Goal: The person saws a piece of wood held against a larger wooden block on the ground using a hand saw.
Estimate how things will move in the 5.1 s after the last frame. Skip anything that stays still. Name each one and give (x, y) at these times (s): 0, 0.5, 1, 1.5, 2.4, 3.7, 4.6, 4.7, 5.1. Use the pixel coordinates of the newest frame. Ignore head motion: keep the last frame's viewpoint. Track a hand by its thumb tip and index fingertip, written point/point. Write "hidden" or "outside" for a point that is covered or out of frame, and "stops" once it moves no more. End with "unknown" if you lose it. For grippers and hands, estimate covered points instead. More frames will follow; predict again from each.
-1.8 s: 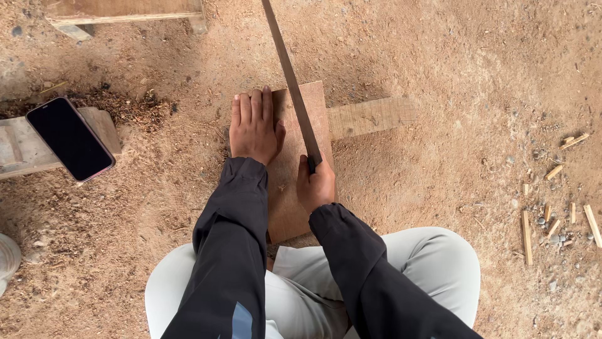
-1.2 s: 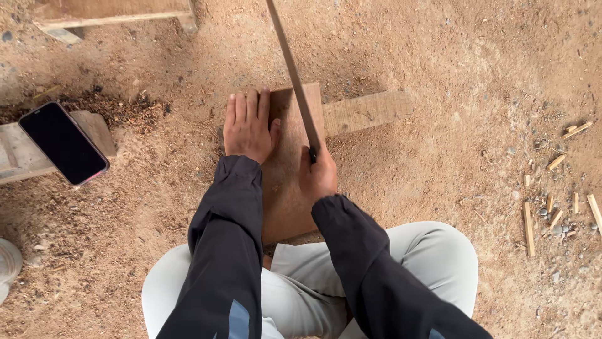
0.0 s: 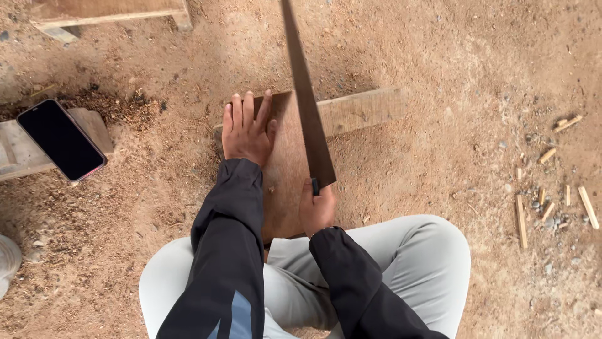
hand saw: (306, 102) (312, 110) (304, 100) (298, 87) (297, 83) (298, 70) (309, 120) stops
left hand: (273, 119)/(266, 90) (279, 127)/(269, 94) (281, 126)/(270, 92) (281, 126)/(270, 94) (281, 127)/(270, 95) (280, 130)/(269, 99) (275, 125)/(266, 92) stops
right hand: (306, 182)/(309, 183) (314, 191)/(315, 195) (310, 171)/(315, 174) (306, 149)/(311, 140) (301, 141)/(308, 130) (298, 124)/(303, 119) (316, 197)/(319, 201) stops

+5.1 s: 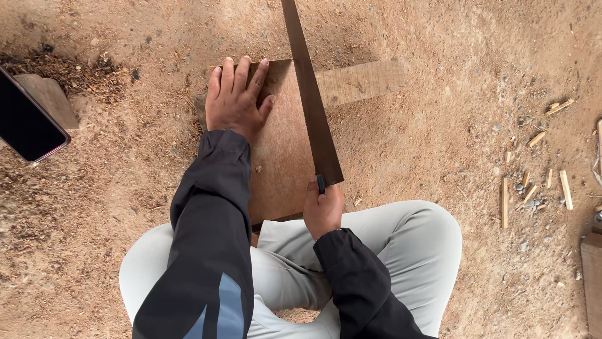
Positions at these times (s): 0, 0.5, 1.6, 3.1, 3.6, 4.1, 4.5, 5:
hand saw: (309, 94) (307, 88) (302, 81) (318, 123) (309, 76) (301, 19) (305, 16) (311, 45)
right hand: (312, 178)/(313, 183) (311, 167)/(314, 167) (303, 158)/(311, 155) (304, 139)/(316, 127) (301, 135)/(308, 129) (306, 125)/(315, 117) (305, 125)/(311, 114) (307, 129)/(315, 117)

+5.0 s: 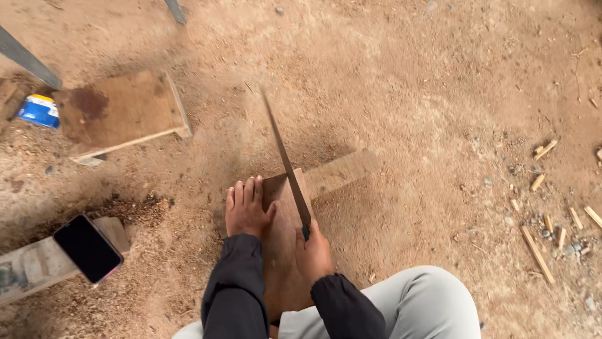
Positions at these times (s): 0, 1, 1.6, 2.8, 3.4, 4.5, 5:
hand saw: (288, 168) (284, 151) (287, 178) (282, 159) (287, 176) (292, 180) (287, 187)
reddish plywood board: (278, 243) (276, 240) (276, 244) (276, 221) (277, 220) (277, 222) (273, 218)
right hand: (298, 229)/(304, 218) (294, 215)/(300, 208) (303, 247)/(308, 238) (299, 224)/(306, 218) (303, 246)/(310, 231) (311, 247)/(317, 238) (302, 260)/(309, 248)

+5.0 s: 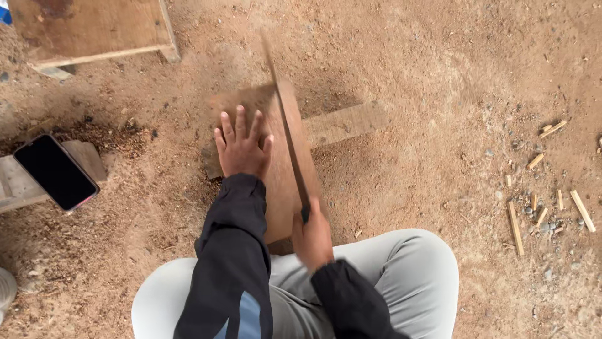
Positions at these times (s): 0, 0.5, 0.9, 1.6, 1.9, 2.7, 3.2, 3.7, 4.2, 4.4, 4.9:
hand saw: (287, 132) (285, 103) (283, 99) (283, 102) (285, 105) (282, 88) (278, 88) (288, 84) (279, 76) stops
right hand: (296, 210)/(304, 198) (301, 186)/(311, 173) (302, 184)/(314, 167) (301, 188)/(312, 175) (304, 188)/(310, 173) (294, 160)/(313, 138) (297, 153)/(307, 138) (303, 156)/(311, 142) (294, 144)/(301, 132) (291, 134)/(298, 126) (290, 131)/(297, 125)

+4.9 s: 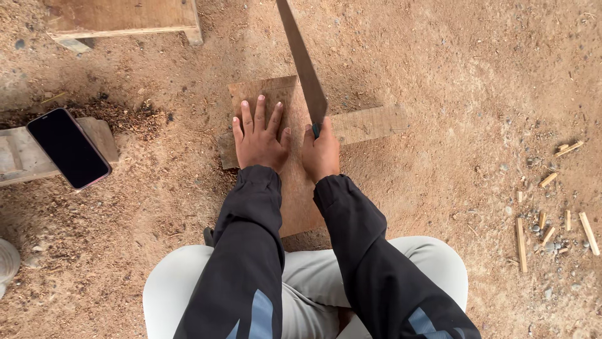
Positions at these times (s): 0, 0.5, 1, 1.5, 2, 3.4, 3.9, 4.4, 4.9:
hand saw: (303, 62) (302, 65) (318, 112) (310, 113) (310, 124) (312, 118) (312, 98) (310, 121) (310, 87)
right hand: (308, 125)/(316, 120) (306, 126)/(311, 118) (320, 194)/(329, 182) (310, 193)/(321, 185) (314, 205)/(321, 189) (323, 205)/(332, 194) (318, 174)/(332, 164) (323, 207)/(328, 196) (318, 167)/(333, 151)

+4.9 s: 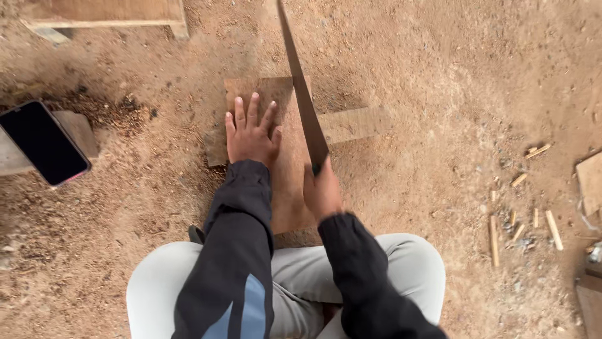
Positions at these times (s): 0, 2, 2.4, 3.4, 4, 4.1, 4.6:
hand saw: (300, 87) (317, 161) (304, 129) (317, 73) (309, 47) (308, 50) (300, 72)
reddish plywood board: (275, 154) (290, 166) (275, 139) outside outside outside (296, 127)
left hand: (279, 127)/(274, 101) (274, 156)/(245, 144) (284, 194)/(252, 162) outside (206, 70)/(190, 54) (229, 37)/(217, 28) (264, 35)/(254, 61)
right hand: (307, 165)/(321, 150) (306, 180)/(310, 181) (305, 181)/(310, 175) (309, 168)/(316, 160) (307, 156)/(312, 151) (307, 157)/(313, 162) (308, 169)/(312, 175)

